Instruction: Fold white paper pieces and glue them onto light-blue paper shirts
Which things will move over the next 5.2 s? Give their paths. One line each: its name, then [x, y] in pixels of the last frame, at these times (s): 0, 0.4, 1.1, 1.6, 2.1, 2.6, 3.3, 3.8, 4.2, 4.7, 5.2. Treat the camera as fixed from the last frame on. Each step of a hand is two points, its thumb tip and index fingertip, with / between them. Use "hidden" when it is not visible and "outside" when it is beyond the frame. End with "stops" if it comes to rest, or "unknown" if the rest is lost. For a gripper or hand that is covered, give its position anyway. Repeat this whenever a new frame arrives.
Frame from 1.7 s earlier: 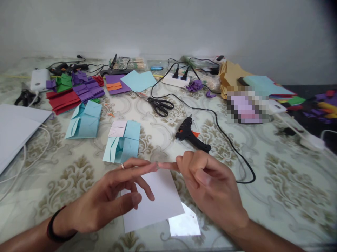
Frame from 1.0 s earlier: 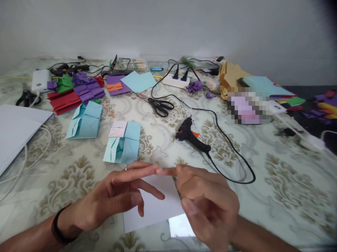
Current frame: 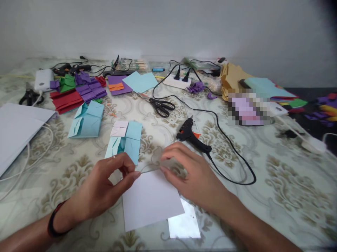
white paper sheet: [152, 200] [152, 197] [145, 165] [152, 174] [153, 193] [147, 181] [145, 183] [147, 194] [150, 194] [146, 182] [146, 186]
left hand: [136, 172]/[132, 181] [141, 188]/[151, 171] [126, 152]/[127, 156] [125, 148]/[127, 155] [130, 155]/[125, 167] [144, 182]/[146, 180] [134, 180]/[151, 169] [133, 168]/[146, 172] [135, 174]/[146, 175] [141, 178]/[144, 180] [141, 179]/[140, 187]
right hand: [165, 166]/[161, 165] [163, 189]/[149, 174] [175, 154]/[163, 134] [164, 184]/[163, 180] [178, 199]/[172, 192] [151, 180]/[153, 177] [152, 186]/[157, 183] [160, 204]/[148, 189] [161, 202]/[149, 192] [153, 176]/[154, 180] [159, 170]/[157, 179]

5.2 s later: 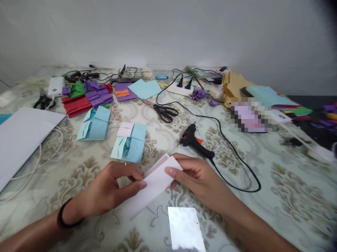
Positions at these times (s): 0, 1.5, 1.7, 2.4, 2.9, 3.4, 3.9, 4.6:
white paper sheet: [153, 186] [155, 181] [153, 192] [158, 202] [161, 205] [161, 207] stops
left hand: [147, 181]/[145, 189] [149, 187]/[143, 189] [151, 185]/[148, 179] [154, 187]/[153, 204] [146, 176]/[149, 166] [146, 178]/[150, 169] [147, 177]/[151, 169] [148, 179]/[155, 172]
right hand: [165, 172]/[162, 181] [158, 173]/[156, 172] [154, 179]/[154, 178] [152, 180]/[155, 184] [153, 176]/[168, 189] [154, 178]/[167, 191] [153, 177]/[167, 190] [156, 173]/[171, 190]

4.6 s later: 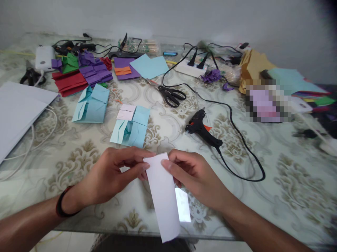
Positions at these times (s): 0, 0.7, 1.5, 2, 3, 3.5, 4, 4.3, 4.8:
white paper sheet: [163, 197] [163, 200] [159, 187] [155, 171] [145, 151] [155, 168] [157, 171] [158, 174] [165, 187]
left hand: [150, 165]/[158, 158] [150, 169]/[158, 161] [145, 156]/[152, 147] [141, 148]/[145, 139] [129, 130]/[131, 122] [138, 143]/[140, 135] [141, 150]/[145, 142] [143, 154]/[149, 146] [146, 160]/[152, 151]
right hand: [161, 160]/[175, 177] [162, 160]/[168, 179] [155, 167]/[165, 179] [155, 167]/[169, 177] [155, 167]/[163, 173] [158, 161]/[163, 169] [156, 161]/[164, 171] [157, 159]/[163, 171] [161, 157]/[165, 171]

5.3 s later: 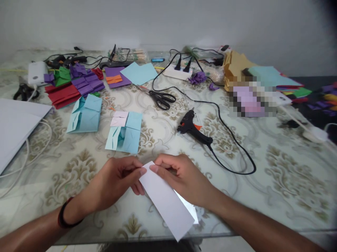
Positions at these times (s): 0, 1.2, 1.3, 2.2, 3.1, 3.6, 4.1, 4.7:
white paper sheet: [167, 200] [147, 172] [142, 165] [144, 167] [142, 166] [144, 171] [147, 174] [148, 171]
left hand: [148, 168]/[148, 179] [128, 149]/[128, 154] [123, 142]/[123, 148] [136, 161]/[136, 168] [135, 157]/[135, 162] [140, 167]/[143, 172] [139, 167]/[144, 173] [141, 169]/[148, 167]
right hand: [150, 166]/[160, 180] [152, 167]/[165, 174] [155, 163]/[167, 171] [162, 153]/[164, 157] [163, 160]/[165, 162] [155, 165]/[155, 167] [165, 168]/[165, 173] [160, 170]/[159, 175]

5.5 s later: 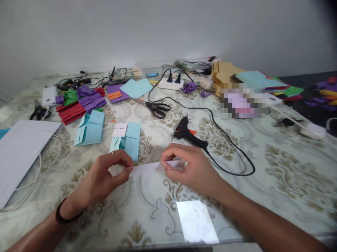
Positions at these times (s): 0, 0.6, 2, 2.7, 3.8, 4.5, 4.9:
white paper sheet: [150, 168] [148, 178] [148, 179] [147, 178] [140, 170] [138, 168] [138, 175]
left hand: [131, 166]/[131, 170] [138, 172]/[141, 174] [139, 176]/[140, 180] [134, 174]/[135, 179] [142, 184]/[143, 156] [141, 184]/[141, 165] [134, 166]/[138, 167]
right hand: [166, 164]/[165, 168] [157, 172]/[158, 173] [156, 174]/[157, 178] [161, 173]/[161, 178] [153, 163]/[157, 167] [146, 193]/[147, 176] [151, 177]/[145, 181]

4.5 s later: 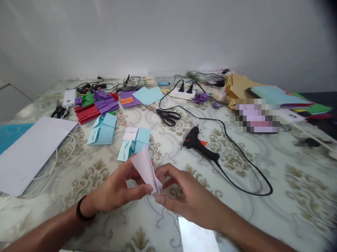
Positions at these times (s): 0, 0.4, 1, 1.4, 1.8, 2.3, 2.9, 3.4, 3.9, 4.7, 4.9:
white paper sheet: [148, 172] [148, 179] [146, 189] [151, 198] [152, 192] [155, 186] [156, 180] [156, 187] [158, 189] stops
left hand: [151, 188]/[151, 169] [144, 169]/[147, 171] [147, 172]/[147, 172] [148, 178]/[152, 177] [147, 175]/[149, 179] [153, 182]/[151, 184] [150, 175]/[146, 185] [146, 172]/[148, 159] [145, 172]/[148, 167] [145, 172]/[151, 169] [145, 172]/[151, 169]
right hand: [155, 199]/[156, 181] [161, 183]/[154, 186] [161, 196]/[145, 190] [159, 199]/[147, 194] [162, 196]/[154, 197] [159, 181]/[166, 190] [161, 169]/[163, 176] [159, 174]/[165, 182] [159, 175]/[171, 184] [160, 172]/[169, 183] [161, 172]/[169, 181]

